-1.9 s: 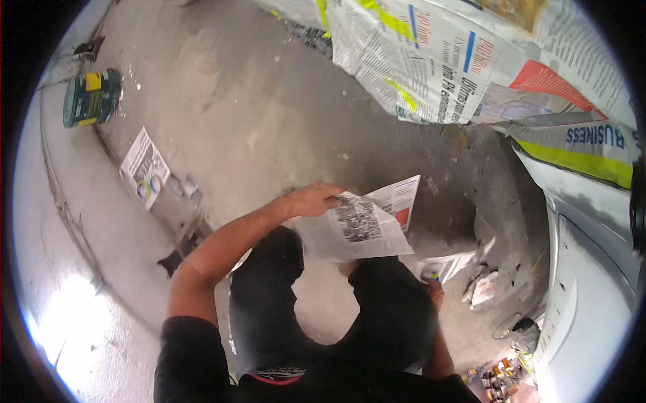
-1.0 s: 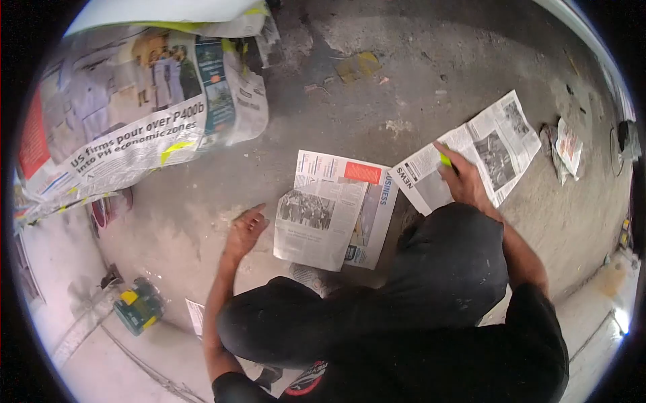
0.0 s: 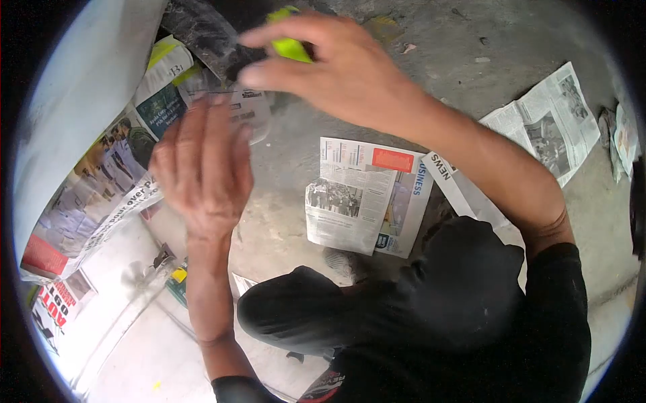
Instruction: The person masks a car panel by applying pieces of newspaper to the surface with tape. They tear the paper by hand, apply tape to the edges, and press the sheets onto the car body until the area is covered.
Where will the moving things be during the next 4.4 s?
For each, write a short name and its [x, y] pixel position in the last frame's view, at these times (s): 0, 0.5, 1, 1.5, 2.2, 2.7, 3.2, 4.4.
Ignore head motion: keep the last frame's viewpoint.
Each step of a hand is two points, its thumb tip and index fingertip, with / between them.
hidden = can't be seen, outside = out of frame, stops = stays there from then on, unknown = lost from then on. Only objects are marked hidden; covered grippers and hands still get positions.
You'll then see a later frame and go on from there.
newspaper sheet with NEWS header: [525, 141] [525, 141] [525, 141] [525, 141] [525, 141] [525, 141] [472, 169] [218, 354]
neon yellow tape roll: [289, 38] [258, 21] [237, 11] [247, 5] [413, 107] [477, 165] [509, 203] [257, 285]
left hand: [237, 126]/[220, 96] [176, 107]/[139, 83] [138, 119]/[127, 103] [134, 122]/[129, 95] [221, 112]/[204, 93] [432, 176]/[439, 157] [455, 186]/[456, 172] [196, 325]/[186, 304]
right hand: [253, 74]/[253, 48] [176, 50]/[183, 45] [165, 47]/[176, 33] [224, 11]/[224, 9] [413, 127]/[402, 121] [517, 170]/[514, 162] [480, 216]/[492, 191] [280, 323]/[308, 304]

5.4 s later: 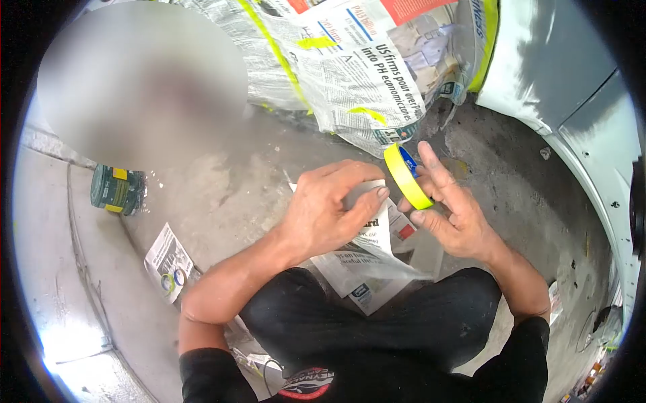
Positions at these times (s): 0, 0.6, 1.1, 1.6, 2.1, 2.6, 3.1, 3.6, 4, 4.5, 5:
newspaper sheet with NEWS header: [371, 240] [347, 252] [357, 245] [352, 244] [344, 235] [294, 219] [275, 204] [244, 173] [254, 172] [264, 165] [226, 175]
neon yellow tape roll: [407, 175] [370, 153] [360, 171] [365, 169] [354, 168] [398, 153] [377, 183] [364, 183] [367, 194] [424, 243] [400, 250]
left hand: [377, 195]/[378, 179] [368, 192]/[370, 178] [374, 206]/[374, 189] [370, 207]/[372, 190] [363, 205]/[357, 193] [321, 160]/[325, 163] [338, 171]/[339, 167] [327, 162]/[326, 161] [314, 143]/[312, 139] [328, 159]/[323, 152] [317, 171]/[312, 161]
right hand: [416, 214]/[418, 145] [395, 194]/[383, 157] [391, 196]/[392, 186] [389, 197]/[384, 179] [387, 190]/[385, 150] [400, 192]/[392, 185] [389, 224]/[388, 222] [365, 216]/[373, 212] [373, 235]/[372, 178] [426, 256]/[437, 195] [399, 251]/[401, 219]

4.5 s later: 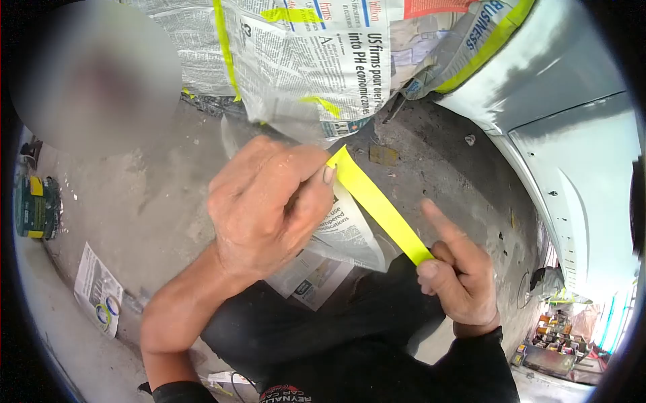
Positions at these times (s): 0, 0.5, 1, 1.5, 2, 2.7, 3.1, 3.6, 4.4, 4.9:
newspaper sheet with NEWS header: [343, 230] [329, 257] [310, 237] [183, 189] [162, 209] [240, 230] [293, 215] [351, 287] [405, 255] [386, 278]
neon yellow tape roll: [419, 255] [386, 261] [370, 256] [380, 255] [375, 221] hidden hidden [415, 230] [436, 235] [428, 234]
left hand: [317, 170]/[320, 164] [312, 191]/[319, 180] [300, 179]/[298, 171] [318, 223]/[320, 211] [295, 221]/[287, 206] [346, 228]/[348, 214] [377, 234]/[371, 230] [386, 236]/[393, 225] [359, 268]/[367, 267] [335, 283]/[345, 278]
right hand: [423, 267]/[427, 206] [389, 264]/[379, 227] [381, 252]/[374, 210] [373, 239]/[359, 225] [374, 223]/[376, 226] [360, 233]/[369, 225] [392, 238]/[400, 236] [414, 262]/[423, 206] [434, 244]/[431, 208] [424, 239]/[421, 232]

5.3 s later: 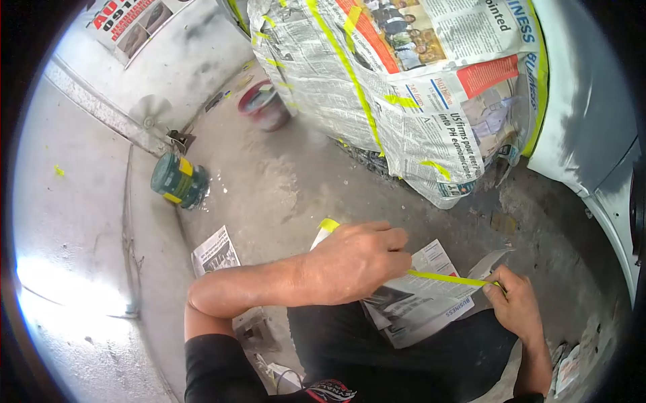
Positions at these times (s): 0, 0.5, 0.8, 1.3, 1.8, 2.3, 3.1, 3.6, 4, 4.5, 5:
newspaper sheet with NEWS header: [414, 300] [416, 285] [412, 280] [443, 303] [436, 262] [442, 264] [448, 274] [439, 262] [443, 267] [443, 301] [446, 276]
neon yellow tape roll: [497, 286] [515, 275] [507, 277] [492, 277] [487, 303] [514, 283] [500, 283] [539, 250] [530, 258] [514, 257] [505, 253]
left hand: [386, 274]/[396, 266] [365, 264]/[394, 235] [337, 252]/[350, 225] [449, 284]/[450, 277] [425, 303]/[424, 297] [436, 344]/[433, 332] [433, 352]/[447, 347] [400, 261]/[409, 251] [380, 249]/[399, 213] [461, 274]/[465, 255] [429, 255]/[432, 251]
right hand: [489, 288]/[495, 286] [494, 290]/[503, 289] [482, 293]/[490, 289] [471, 296]/[476, 289] [481, 338]/[487, 286] [497, 304]/[496, 268] [494, 300]/[489, 291] [512, 277]/[511, 259] [499, 283]/[500, 268] [487, 281]/[490, 275] [497, 296]/[501, 247]

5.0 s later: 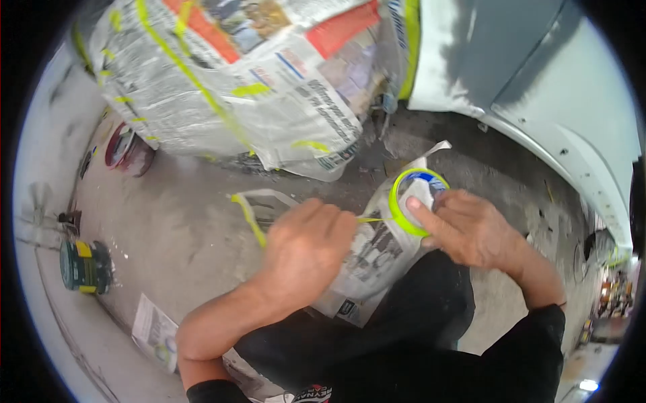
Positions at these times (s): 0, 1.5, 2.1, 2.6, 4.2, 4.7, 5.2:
newspaper sheet with NEWS header: [368, 252] [416, 242] [420, 244] [441, 197] hidden hidden [376, 161]
neon yellow tape roll: [420, 201] [478, 192] [493, 211] [462, 263] hidden hidden [473, 200]
left hand: [339, 239]/[341, 235] [364, 247]/[384, 213] [378, 240]/[377, 237] [412, 202]/[407, 197] unknown
right hand: [432, 245]/[415, 199] [464, 214]/[459, 199] [482, 218]/[480, 192] [452, 270]/[455, 253] unknown

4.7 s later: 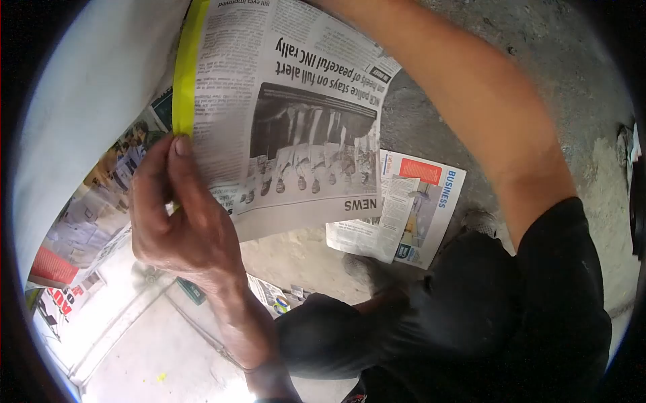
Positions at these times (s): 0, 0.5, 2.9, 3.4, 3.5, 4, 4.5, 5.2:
newspaper sheet with NEWS header: hidden [275, 138] hidden [234, 147] [232, 144] [225, 141] [222, 141] [236, 138]

